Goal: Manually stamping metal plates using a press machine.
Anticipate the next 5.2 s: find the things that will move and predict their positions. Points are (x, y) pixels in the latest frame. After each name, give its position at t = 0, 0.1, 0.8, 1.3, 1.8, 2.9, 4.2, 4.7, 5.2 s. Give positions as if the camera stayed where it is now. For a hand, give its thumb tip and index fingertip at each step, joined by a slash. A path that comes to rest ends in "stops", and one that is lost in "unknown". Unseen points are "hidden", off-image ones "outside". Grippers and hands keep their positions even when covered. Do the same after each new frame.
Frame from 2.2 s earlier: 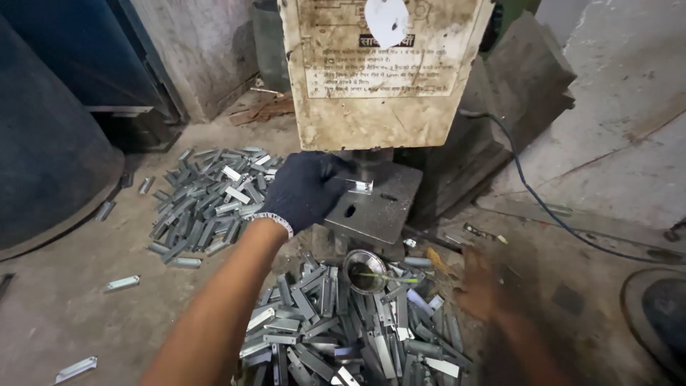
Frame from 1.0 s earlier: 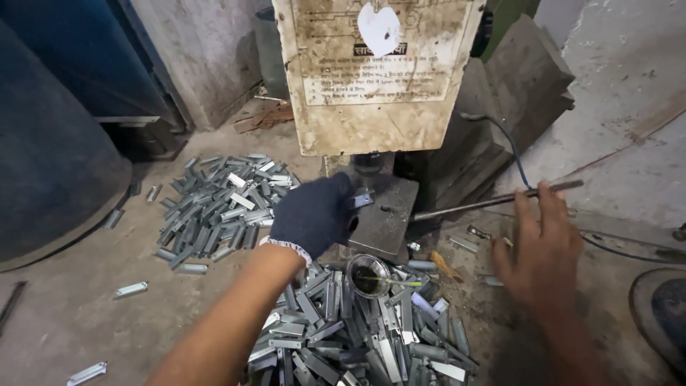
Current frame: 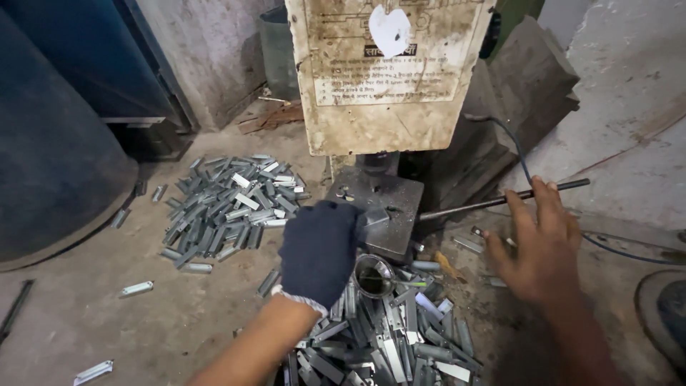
press lever rod: (504, 199) (506, 200) (503, 200) (498, 220) (483, 220) (463, 240) (506, 200) (506, 199) (484, 225)
small metal plate: (371, 217) (374, 218) (364, 207) (361, 197) (359, 193) (361, 200) (355, 203) (363, 199) (363, 193)
left hand: (352, 233)/(354, 220) (356, 228)/(359, 215) (361, 219)/(347, 210) (354, 204)/(352, 194) (345, 203)/(349, 191) (352, 210)/(350, 198) (366, 210)/(349, 189) (373, 210)/(364, 196) (370, 200)/(356, 193)
right hand: (488, 236)/(511, 191) (487, 238)/(510, 190) (493, 229)/(517, 180) (508, 256)/(525, 207) (503, 251)/(517, 216) (493, 285)/(505, 243) (505, 240)/(531, 191) (507, 242)/(530, 191) (505, 275)/(512, 223)

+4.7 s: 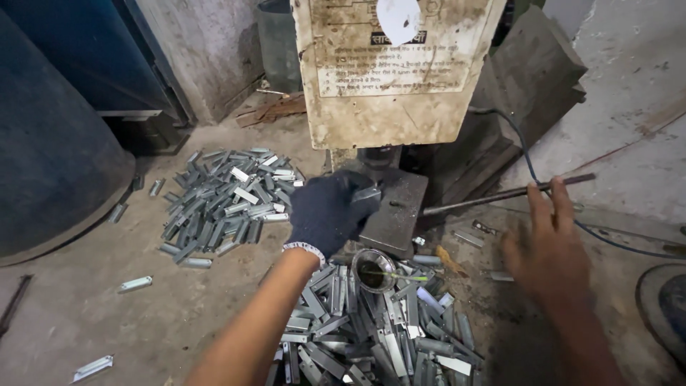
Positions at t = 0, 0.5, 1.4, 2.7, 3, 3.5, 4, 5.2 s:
press lever rod: (509, 194) (486, 220) (497, 210) (510, 192) (508, 194) (488, 219) (481, 227) (505, 201)
small metal plate: (363, 195) (364, 189) (365, 190) (362, 198) (369, 208) (368, 197) (367, 189) (373, 196)
left hand: (374, 206)/(365, 191) (372, 196)/(356, 189) (380, 200)/(358, 196) (376, 209)/(364, 198) (366, 213)/(357, 213) (358, 209)/(351, 206) (351, 188)/(344, 182) (376, 206)/(361, 205)
right hand: (510, 237)/(534, 186) (507, 270)/(514, 218) (502, 255)/(522, 209) (506, 235)/(532, 186) (503, 232)/(531, 184) (501, 250)/(513, 216) (500, 275)/(508, 231) (510, 248)/(532, 198)

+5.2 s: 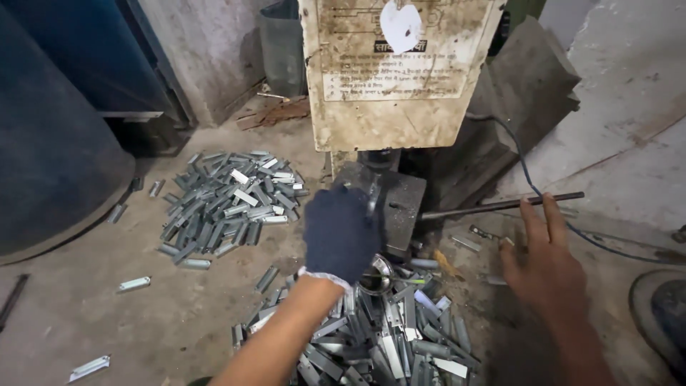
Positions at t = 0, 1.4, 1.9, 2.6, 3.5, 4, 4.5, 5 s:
small metal plate: (373, 198) (380, 204) (365, 201) (339, 202) hidden hidden hidden hidden
small metal plate: hidden hidden hidden hidden hidden hidden (331, 296) (367, 207)
left hand: (376, 208)/(361, 206) (382, 199)/(371, 216) (375, 203)/(350, 213) (344, 203)/(345, 207) (329, 268)/(321, 269) (417, 291)/(405, 289) (342, 288)/(335, 296) (356, 213)/(354, 206)
right hand: (505, 251)/(527, 202) (505, 259)/(526, 205) (501, 260)/(524, 206) (503, 255)/(530, 203) (505, 255)/(527, 215) (500, 261)/(523, 222) (494, 260)/(517, 224) (506, 231)/(532, 192)

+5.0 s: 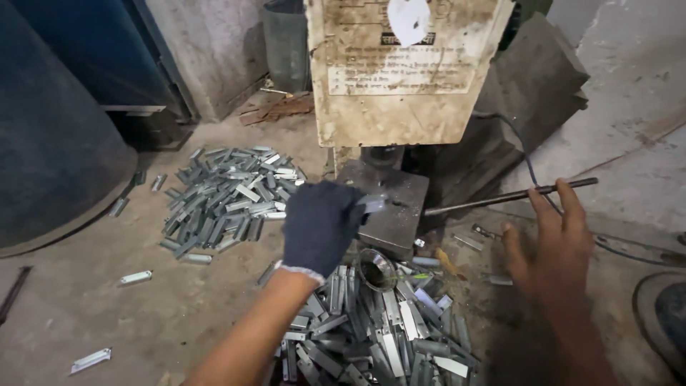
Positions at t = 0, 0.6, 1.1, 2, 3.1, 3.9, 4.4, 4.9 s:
press lever rod: (511, 196) (498, 210) (480, 222) (463, 236) (497, 216) (507, 199) (506, 196) (487, 226)
small metal plate: (369, 204) (364, 195) (362, 192) (365, 188) (377, 201) (361, 195) (366, 194) (367, 190)
left hand: (358, 209)/(356, 202) (360, 202)/(350, 207) (353, 201)/(344, 202) (352, 186)/(352, 182) (377, 204)/(366, 207) (355, 218)/(349, 201) (355, 212)/(353, 197) (355, 201)/(348, 195)
right hand: (507, 229)/(534, 191) (513, 245)/(537, 201) (502, 255)/(517, 220) (496, 286)/(506, 251) (509, 255)/(534, 211) (518, 226)/(552, 182) (509, 227)/(540, 185) (507, 264)/(520, 226)

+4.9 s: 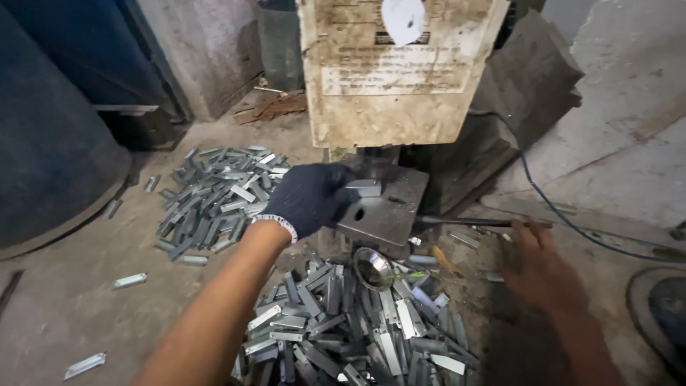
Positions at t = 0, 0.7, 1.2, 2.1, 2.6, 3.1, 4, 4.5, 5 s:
press lever rod: (483, 222) (457, 237) (506, 193) (505, 193) (505, 193) (505, 193) (481, 219) (482, 223) (460, 232)
left hand: (351, 199)/(343, 193) (353, 196)/(347, 182) (380, 209)/(368, 214) (355, 204)/(357, 185) (355, 201)/(344, 193) (342, 205)/(333, 188) (370, 206)/(358, 192) (364, 203)/(353, 196) (369, 190)/(350, 193)
right hand: (503, 259)/(516, 221) (491, 291)/(494, 242) (503, 241)/(531, 192) (507, 246)/(537, 203) (507, 247)/(529, 203) (505, 236)/(520, 239) (502, 269)/(513, 214) (505, 272)/(515, 220) (485, 282)/(496, 241)

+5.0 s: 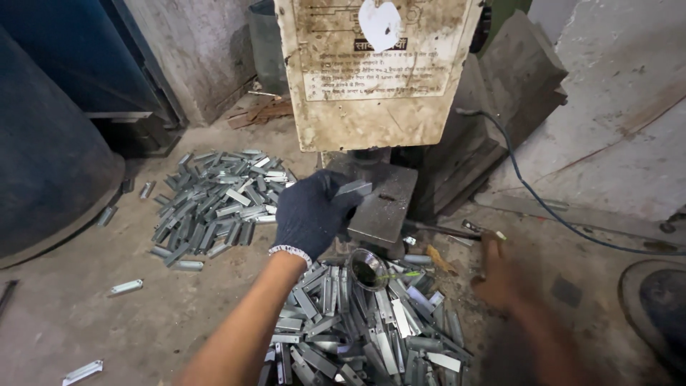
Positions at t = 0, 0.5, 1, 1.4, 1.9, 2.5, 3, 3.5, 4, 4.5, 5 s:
press lever rod: (452, 232) (484, 203) (488, 192) (488, 192) (480, 208) (460, 230) (438, 237) (494, 191) stops
small metal plate: (354, 190) (352, 189) (352, 192) (352, 205) (344, 196) (347, 189) (347, 185) (347, 194) (350, 203) hidden hidden
left hand: (358, 192)/(340, 195) (355, 197)/(344, 207) (354, 206)/(338, 198) (357, 202)/(343, 197) (341, 207)/(335, 197) (341, 195)/(332, 188) (335, 189)/(334, 184) (340, 198)/(333, 208) (349, 216)/(342, 211) (305, 327)/(309, 320) (343, 343)/(345, 316)
right hand: (478, 280)/(488, 239) (494, 234)/(518, 194) (487, 236)/(497, 217) (487, 232)/(495, 215) (484, 235)/(498, 197) (475, 268)/(483, 226) (464, 284)/(468, 241) (494, 232)/(513, 194) (502, 243)/(519, 216) (496, 240)/(512, 213) (482, 240)/(504, 210)

